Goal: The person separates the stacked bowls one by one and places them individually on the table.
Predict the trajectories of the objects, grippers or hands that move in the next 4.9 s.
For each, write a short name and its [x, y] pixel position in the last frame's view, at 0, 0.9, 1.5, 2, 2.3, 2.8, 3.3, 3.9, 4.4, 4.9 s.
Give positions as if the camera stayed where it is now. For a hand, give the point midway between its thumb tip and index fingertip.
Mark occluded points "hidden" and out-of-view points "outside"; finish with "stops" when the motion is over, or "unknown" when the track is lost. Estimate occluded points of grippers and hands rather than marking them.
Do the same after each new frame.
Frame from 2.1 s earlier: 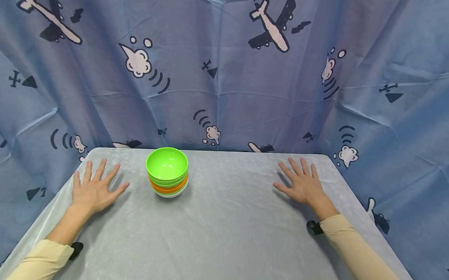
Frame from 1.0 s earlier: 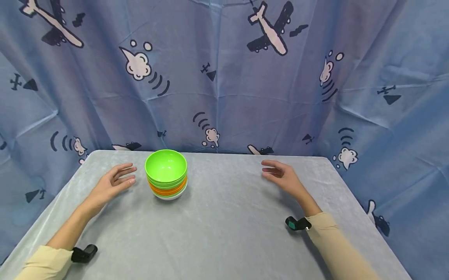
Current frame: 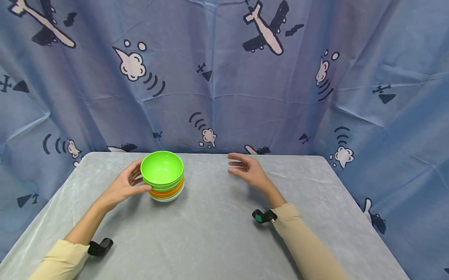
green plastic bowl: [162, 169] [162, 169] [162, 169] [162, 168] [162, 168] [162, 167] [180, 149] [210, 149] [211, 156] [207, 160]
right hand: [236, 162] [199, 165] [180, 167] [175, 167] [176, 167] [177, 164] [196, 149] [223, 149] [225, 154] [221, 157]

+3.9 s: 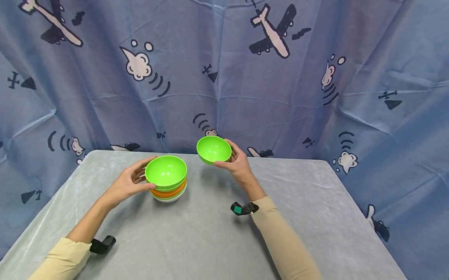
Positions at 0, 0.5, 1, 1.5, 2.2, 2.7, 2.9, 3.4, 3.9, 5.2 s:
green plastic bowl: [214, 150] [214, 157] [210, 161] [212, 161] stops
right hand: [227, 150] [228, 156] [224, 159] [225, 160] [239, 153] [235, 154] [230, 155] [219, 156] [213, 157] [182, 169]

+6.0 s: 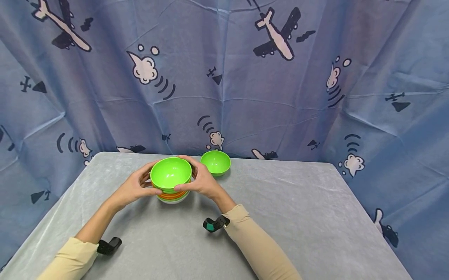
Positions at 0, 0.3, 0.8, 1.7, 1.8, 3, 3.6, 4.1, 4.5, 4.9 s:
green plastic bowl: [171, 174] [172, 171] [192, 155] [247, 154] [249, 156] [252, 165] stops
right hand: [184, 171] [186, 168] [207, 154] [258, 154] [261, 156] [265, 165] [266, 165] [274, 158] [272, 157] [262, 152]

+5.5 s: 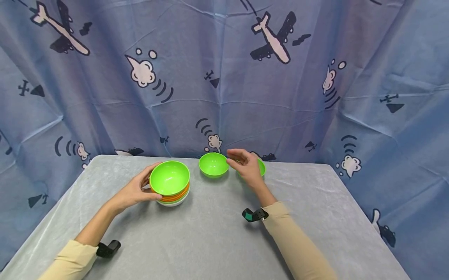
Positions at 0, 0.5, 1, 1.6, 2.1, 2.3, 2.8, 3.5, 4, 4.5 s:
green plastic bowl: [170, 178] [170, 178] [170, 178] [170, 178] [170, 178] [170, 178] [171, 177] [180, 164] [199, 163] [215, 164]
right hand: [236, 156] [215, 162] [201, 169] [189, 175] [184, 176] [184, 176] [185, 174] [196, 164] [213, 162] [228, 163]

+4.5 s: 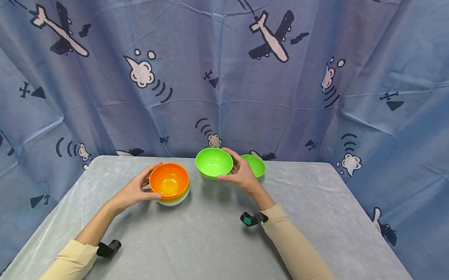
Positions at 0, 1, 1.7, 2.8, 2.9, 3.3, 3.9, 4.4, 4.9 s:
green plastic bowl: [214, 163] [259, 156] [285, 159] [285, 168] stops
right hand: [227, 162] [272, 157] [297, 159] [298, 168] [297, 168] [298, 168] [307, 156] [294, 151] [263, 150]

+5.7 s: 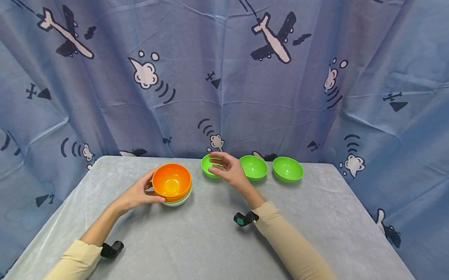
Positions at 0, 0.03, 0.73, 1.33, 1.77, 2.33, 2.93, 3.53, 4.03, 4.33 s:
orange plastic bowl: [172, 180] [172, 180] [172, 180] [172, 180] [172, 181] [172, 176] [191, 158] [212, 161] [237, 162] [256, 161]
right hand: [218, 162] [217, 163] [195, 179] [186, 180] [186, 179] [187, 175] [205, 159] [226, 160] [250, 162] [269, 162]

